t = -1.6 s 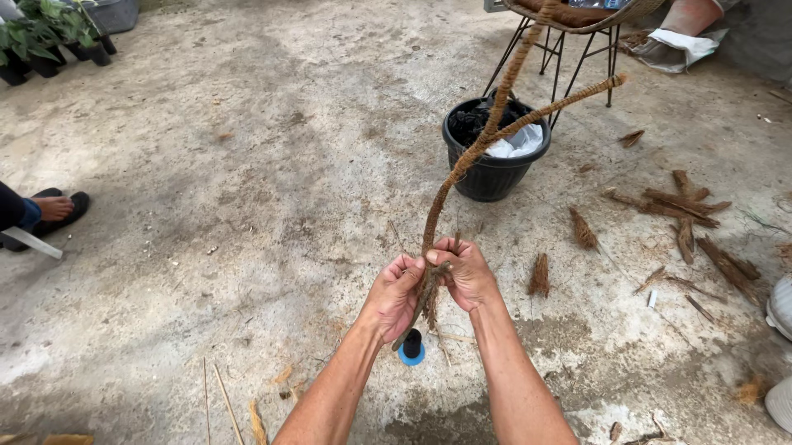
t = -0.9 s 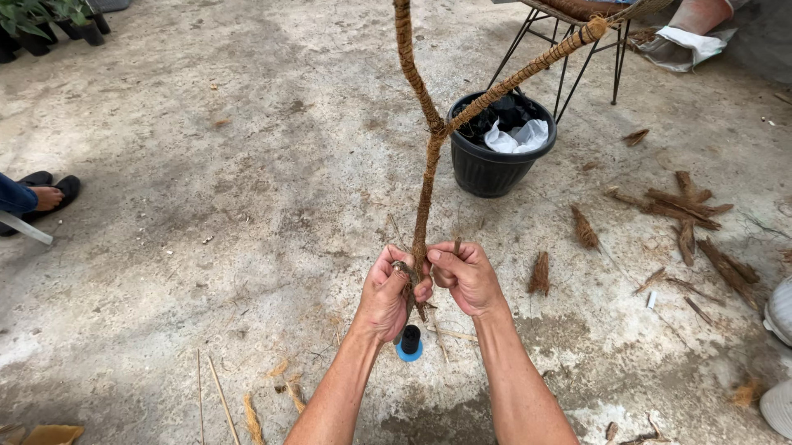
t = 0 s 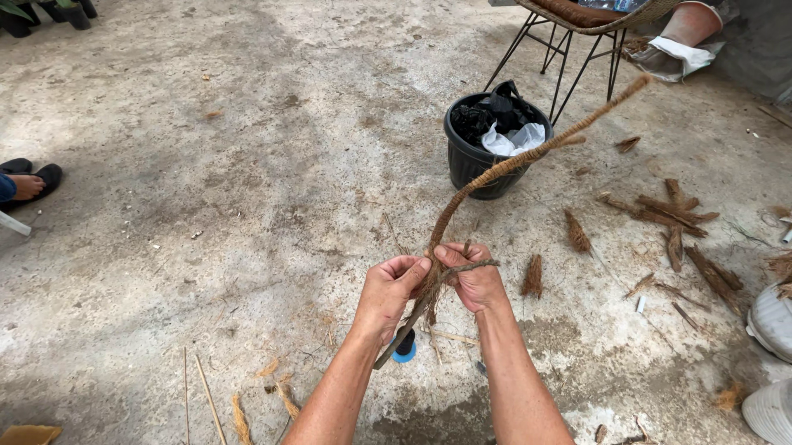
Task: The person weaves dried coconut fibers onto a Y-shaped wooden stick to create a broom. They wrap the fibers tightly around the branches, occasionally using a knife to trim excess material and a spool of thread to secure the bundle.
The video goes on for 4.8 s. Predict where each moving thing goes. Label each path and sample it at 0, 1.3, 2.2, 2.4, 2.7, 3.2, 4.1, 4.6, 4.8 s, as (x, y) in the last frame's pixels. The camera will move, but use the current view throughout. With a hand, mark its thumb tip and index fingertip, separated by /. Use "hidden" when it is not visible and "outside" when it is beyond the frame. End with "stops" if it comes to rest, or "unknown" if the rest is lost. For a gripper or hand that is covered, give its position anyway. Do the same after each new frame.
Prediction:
Y-shaped branch wrapped in coconut fiber: (450, 206) (429, 205) (440, 207) (443, 211) (463, 224) (422, 205) (426, 193) (414, 191) (413, 189)
short stick wound with thread: (465, 251) (440, 255) (453, 246) (449, 245) (437, 254) (404, 265) (441, 252) (431, 243) (431, 248)
left hand: (426, 263)/(431, 266) (413, 263)/(422, 271) (422, 269)/(431, 276) (416, 265)/(423, 264) (411, 270)/(410, 257) (391, 266)/(387, 251) (405, 265)/(411, 257) (400, 260)/(399, 260) (399, 262)/(398, 261)
right hand: (441, 251)/(437, 252) (421, 256)/(415, 258) (435, 247)/(435, 241) (431, 249)/(426, 246) (431, 264)/(426, 255) (401, 266)/(401, 254) (427, 254)/(417, 252) (421, 247)/(415, 242) (421, 249)/(421, 251)

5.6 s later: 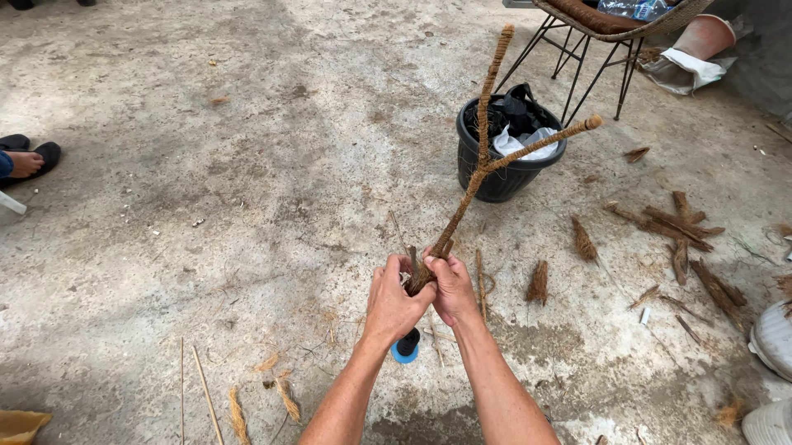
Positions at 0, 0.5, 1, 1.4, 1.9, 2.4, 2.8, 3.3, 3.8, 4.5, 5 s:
Y-shaped branch wrapped in coconut fiber: (460, 210) (446, 202) (423, 199) (437, 215) (460, 225) (449, 221) (439, 209) (404, 199) (411, 198) (439, 214) (416, 225)
short stick wound with thread: (444, 251) (435, 252) (429, 253) (426, 261) (442, 259) (433, 267) (433, 260) (419, 256) (429, 256) (436, 259) (428, 272)
left hand: (433, 282)/(410, 265) (414, 267)/(411, 273) (399, 263)/(396, 272) (403, 270)/(398, 269) (406, 277)/(406, 271) (406, 278)/(419, 284) (407, 272)/(415, 277) (391, 266)/(400, 269) (393, 266)/(403, 273) (402, 272)/(405, 263) (403, 279)/(408, 271)
right hand: (429, 258)/(426, 252) (422, 259)/(416, 253) (418, 259)/(424, 262) (413, 265)/(418, 267) (426, 263)/(425, 266) (418, 273)/(414, 275) (420, 265)/(421, 258) (413, 265)/(412, 261) (416, 271)/(421, 267) (414, 265)/(413, 265) (408, 283)/(409, 284)

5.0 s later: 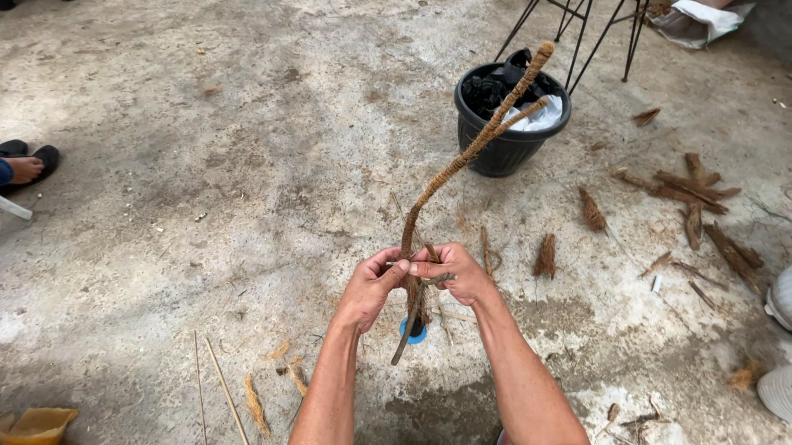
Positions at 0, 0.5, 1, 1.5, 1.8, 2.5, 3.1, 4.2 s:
Y-shaped branch wrapped in coconut fiber: (417, 208) (402, 215) (394, 216) (292, 235) (291, 234) (393, 218) (367, 213) (379, 237)
short stick wound with thread: (432, 255) (440, 240) (433, 248) (383, 300) (396, 289) (455, 248) (413, 280) hidden
left hand: (407, 263)/(411, 254) (395, 264)/(400, 261) (390, 264)/(386, 259) (348, 245)/(346, 245) (340, 240)/(340, 242) (402, 282)/(402, 275) (381, 261)/(378, 264) (376, 246)/(385, 255)
right hand: (412, 267)/(413, 268) (428, 248)/(436, 258) (417, 252)/(433, 266) (372, 300)/(386, 310) (377, 287)/(395, 302) (430, 264)/(454, 261) (395, 278)/(422, 288) (408, 263)/(414, 251)

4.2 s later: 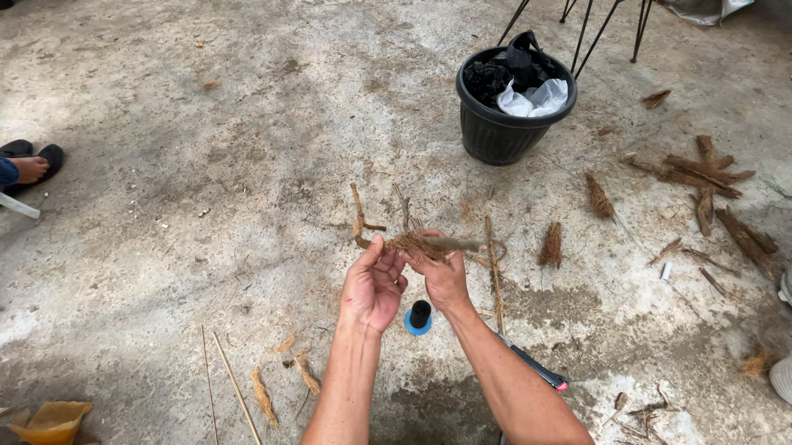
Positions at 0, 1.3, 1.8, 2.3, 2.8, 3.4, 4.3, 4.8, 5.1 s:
Y-shaped branch wrapped in coconut fiber: (377, 230) (382, 301) (371, 299) (375, 308) (378, 317) (379, 319) (380, 330) (386, 318) (374, 324)
short stick wound with thread: hidden (417, 252) (395, 256) (407, 256) (417, 245) (417, 248) (404, 256) (380, 262) (360, 278)
left hand: (375, 239)/(384, 248) (388, 245)/(383, 230) (359, 240)/(350, 233) (372, 247)/(370, 235) (380, 248)/(383, 242) (389, 251)/(393, 240) (383, 248)/(389, 253) (368, 244)/(373, 249) (351, 243)/(356, 247)
right hand: (407, 256)/(413, 243) (399, 247)/(394, 250) (382, 258)/(390, 258) (384, 254)/(387, 244) (393, 247)/(396, 242) (398, 248)/(397, 247) (390, 260)/(386, 252) (376, 268)/(383, 263) (369, 279)/(375, 274)

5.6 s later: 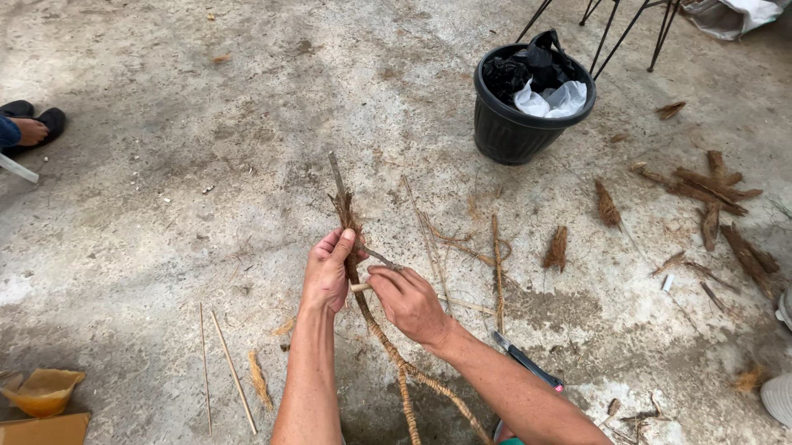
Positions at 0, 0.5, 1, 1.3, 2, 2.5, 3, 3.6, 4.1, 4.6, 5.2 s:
Y-shaped branch wrapped in coconut fiber: (369, 319) (377, 329) (401, 315) (424, 290) (399, 227) (464, 214) (464, 202) (457, 199) (453, 195) (417, 177) (406, 175)
short stick wound with thread: (363, 287) (382, 297) (421, 260) (418, 261) (412, 267) (437, 242) (449, 238) (447, 240) (443, 243) (435, 239) (418, 251)
left hand: (351, 232)/(356, 233) (357, 237)/(367, 242) (376, 242)/(387, 246) (373, 252)/(385, 250) (373, 262)/(390, 246) (393, 262)/(411, 258) (436, 262)/(406, 226) (418, 249)/(413, 246) (415, 253)/(410, 251) (399, 240)/(398, 239) (390, 243)/(387, 235)
right hand: (374, 287)/(373, 278) (387, 280)/(391, 282) (412, 253)/(418, 252) (403, 252)/(408, 251) (391, 272)/(392, 265) (419, 242)/(421, 241) (426, 239)/(426, 235) (422, 242)/(421, 241) (419, 244)/(417, 245) (428, 238)/(420, 246) (408, 256)/(409, 269)

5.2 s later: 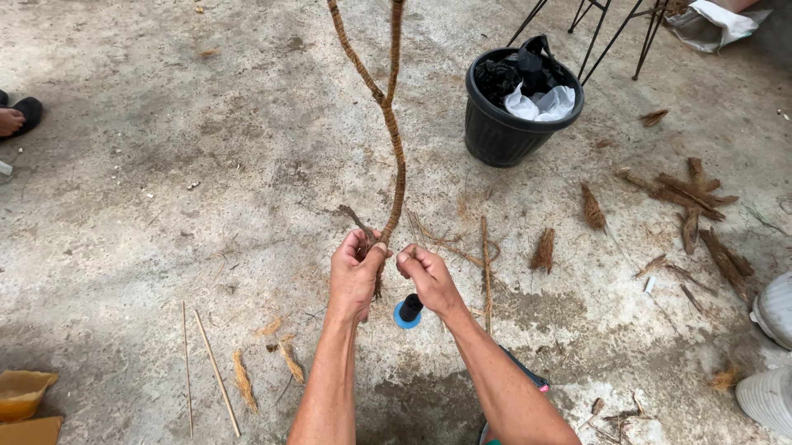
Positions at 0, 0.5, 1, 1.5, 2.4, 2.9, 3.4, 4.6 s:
Y-shaped branch wrapped in coconut fiber: (401, 177) (442, 202) (485, 231) (449, 269) (423, 315) (472, 207) (415, 167) (481, 213)
short stick wound with thread: (411, 252) (399, 265) (423, 263) (436, 282) (465, 257) (431, 270) (402, 280) (426, 244)
left hand: (384, 243)/(381, 236) (386, 255)/(386, 243) (401, 255)/(400, 251) (405, 254)/(404, 255) (381, 273)/(368, 264) (407, 237)/(400, 235) (380, 227)/(379, 211) (408, 257)/(409, 251)
right hand: (401, 257)/(402, 270) (404, 276)/(407, 269) (426, 254)/(427, 246) (439, 284)/(456, 274) (464, 271)/(471, 265) (417, 250)/(417, 259) (389, 274)/(400, 296) (418, 227)/(446, 235)

